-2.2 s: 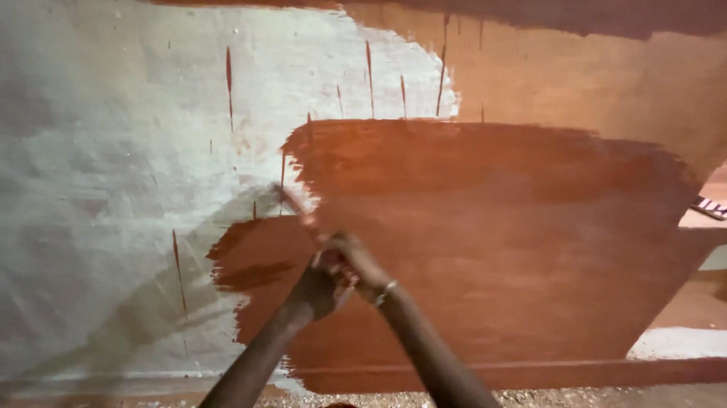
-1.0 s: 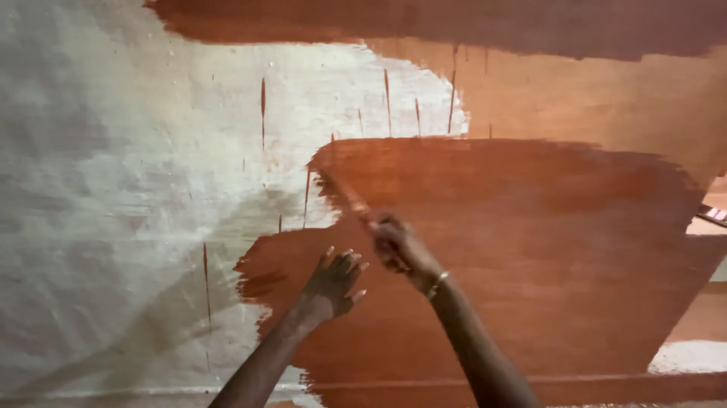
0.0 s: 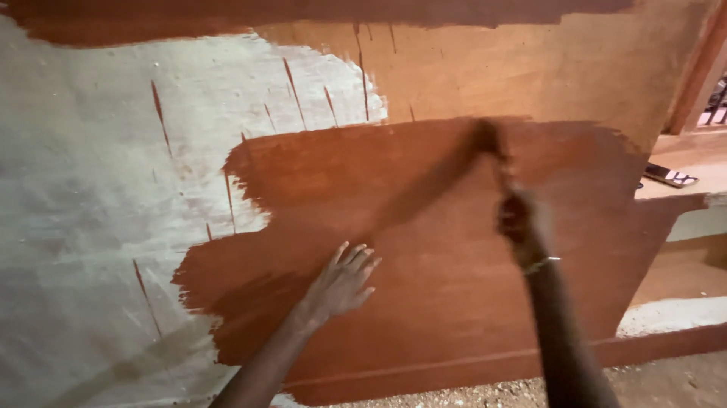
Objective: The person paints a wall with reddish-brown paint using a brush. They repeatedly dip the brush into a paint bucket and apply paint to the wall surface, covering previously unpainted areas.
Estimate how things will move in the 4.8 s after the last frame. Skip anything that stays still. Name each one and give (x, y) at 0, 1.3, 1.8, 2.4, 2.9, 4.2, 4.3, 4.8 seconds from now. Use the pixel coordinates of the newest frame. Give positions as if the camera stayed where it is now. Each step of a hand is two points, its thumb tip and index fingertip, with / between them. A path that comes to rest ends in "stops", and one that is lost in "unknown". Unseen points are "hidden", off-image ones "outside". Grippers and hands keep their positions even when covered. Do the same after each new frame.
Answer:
paintbrush with red handle: (504, 172) (356, 231) (254, 274) (348, 358) outside outside outside outside
left hand: (373, 290)/(376, 257) (327, 306)/(326, 280) (318, 324)/(314, 304) (287, 404)/(284, 382) outside outside stops
right hand: (513, 185)/(518, 202) (368, 248)/(374, 257) (277, 290)/(278, 295) (369, 387)/(365, 375) outside outside outside outside

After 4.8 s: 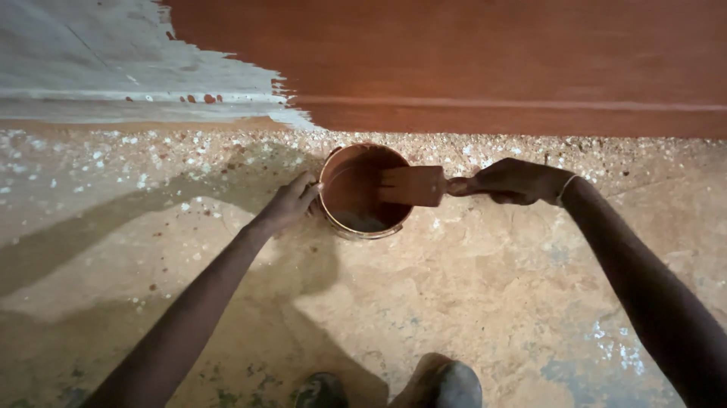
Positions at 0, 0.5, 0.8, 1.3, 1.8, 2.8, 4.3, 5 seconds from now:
paintbrush with red handle: (437, 186) (467, 186) (459, 176) (453, 194) (464, 174) (464, 116) outside hidden
left hand: (320, 187)/(317, 191) (322, 187)/(318, 192) (322, 187)/(321, 191) (322, 187)/(317, 190) (323, 184)/(319, 189) (341, 97)/(335, 38) outside outside
right hand: (457, 186)/(493, 203) (500, 187)/(509, 192) (505, 184)/(486, 170) (496, 203)/(474, 192) (509, 193)/(491, 179) (544, 132)/(519, 149) outside outside

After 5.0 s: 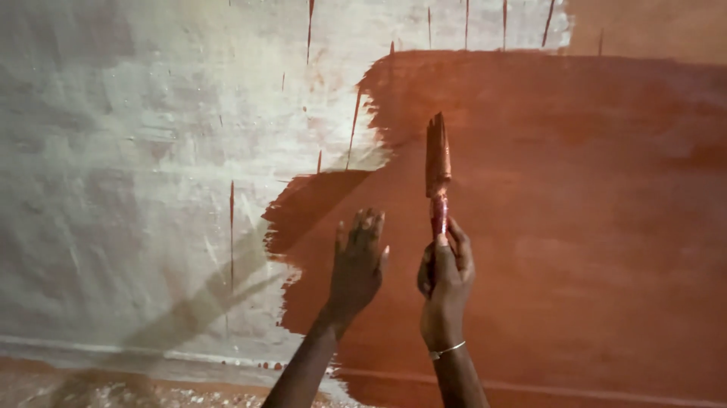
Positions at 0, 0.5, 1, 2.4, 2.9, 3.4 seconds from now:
paintbrush with red handle: (438, 185) (374, 184) (373, 194) (283, 207) (352, 198) (397, 206)
left hand: (385, 247)/(377, 213) (336, 261)/(328, 225) (325, 261)/(318, 227) (351, 270)/(341, 237) (349, 266)/(337, 236) (340, 265)/(329, 236)
right hand: (442, 238)/(442, 219) (367, 233)/(384, 209) (358, 234)/(377, 216) (314, 242)/(315, 228) (339, 238)/(356, 227) (361, 243)/(387, 235)

